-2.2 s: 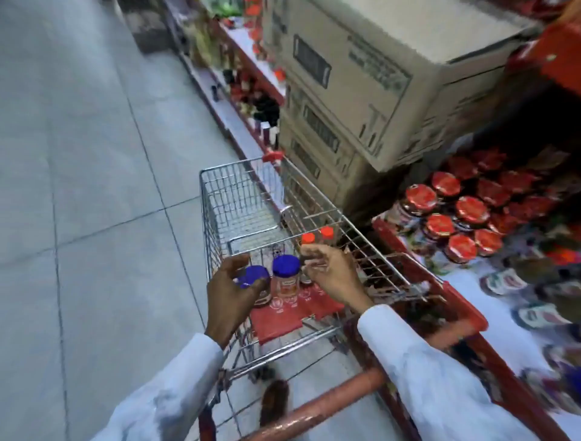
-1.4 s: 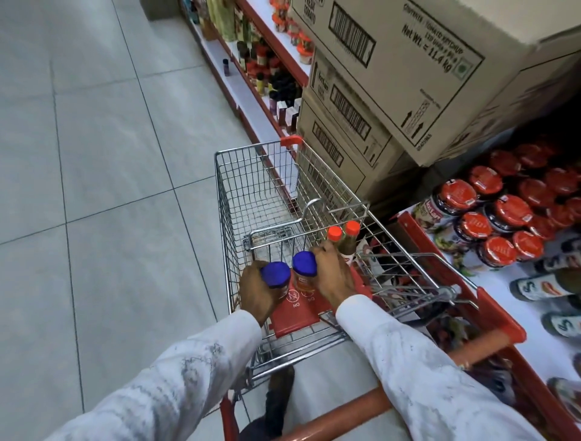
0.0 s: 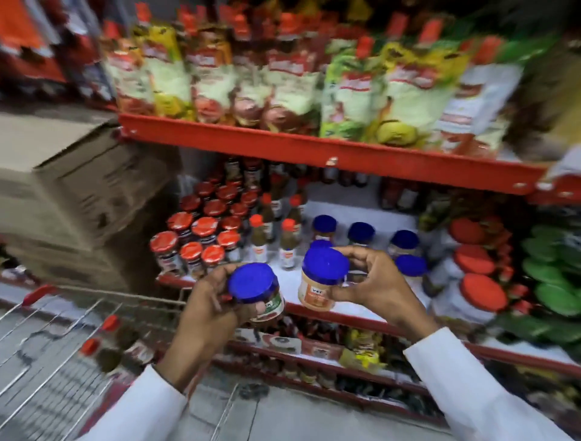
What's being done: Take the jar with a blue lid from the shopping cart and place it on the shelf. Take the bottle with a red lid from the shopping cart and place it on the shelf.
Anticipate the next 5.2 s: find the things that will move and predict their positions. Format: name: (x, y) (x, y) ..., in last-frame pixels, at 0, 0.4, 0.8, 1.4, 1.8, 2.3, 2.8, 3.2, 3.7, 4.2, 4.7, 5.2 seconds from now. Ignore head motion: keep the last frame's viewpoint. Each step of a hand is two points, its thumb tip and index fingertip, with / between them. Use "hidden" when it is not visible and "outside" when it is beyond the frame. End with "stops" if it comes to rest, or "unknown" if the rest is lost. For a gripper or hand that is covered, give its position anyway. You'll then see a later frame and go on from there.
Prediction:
blue-lidded jar with dark contents: (257, 292) (364, 287) (362, 288) (367, 289) stops
blue-lidded jar with orange label: (321, 277) (428, 290) (409, 294) (398, 294) stops
red-capped sauce bottle: (107, 360) (107, 360) (107, 360) (107, 360) (107, 360) (107, 360) (109, 359) (103, 358) (134, 286) (234, 246) (248, 251) (246, 251)
red-capped sauce bottle: (127, 339) (127, 339) (127, 339) (127, 339) (127, 339) (127, 339) (129, 340) (134, 328) (181, 266) (277, 255) (282, 258) (283, 258)
left hand: (261, 314)/(251, 277) (377, 299)/(369, 266) (377, 294)/(369, 271) (376, 292)/(361, 256) (278, 309)/(257, 268) (103, 366)/(68, 356) (104, 352)/(94, 357) (100, 352)/(91, 350) (134, 284)/(127, 274) (238, 239)/(233, 235) (252, 247)/(250, 241) (249, 246)/(242, 223)
right hand: (329, 298)/(327, 257) (430, 308)/(432, 274) (407, 302)/(413, 279) (409, 298)/(417, 267) (317, 291)/(314, 250) (144, 327)/(136, 306) (114, 340)/(111, 328) (119, 328)/(120, 315) (164, 255)/(175, 244) (267, 239)/(278, 237) (274, 244)/(283, 245) (272, 245)/(289, 233)

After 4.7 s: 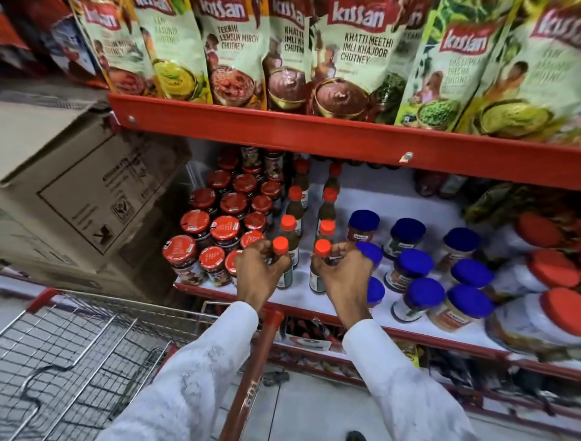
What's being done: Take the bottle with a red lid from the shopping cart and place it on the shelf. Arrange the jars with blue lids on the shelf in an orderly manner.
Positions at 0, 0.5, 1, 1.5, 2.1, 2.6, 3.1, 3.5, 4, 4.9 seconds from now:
left hand: (288, 258)/(285, 251) (284, 258)/(274, 229) (284, 257)/(287, 236) (284, 255)/(285, 235) (284, 257)/(286, 237) (284, 259)/(286, 239) (286, 259)/(285, 239) (297, 255)/(292, 235) (414, 299)/(407, 289) (397, 313)/(413, 293)
right hand: (314, 254)/(325, 254) (313, 257)/(332, 240) (321, 259)/(323, 237) (324, 260)/(320, 240) (322, 265)/(318, 244) (323, 273)/(317, 247) (324, 271)/(318, 246) (368, 283)/(365, 253) (460, 304)/(454, 277) (434, 314)/(430, 297)

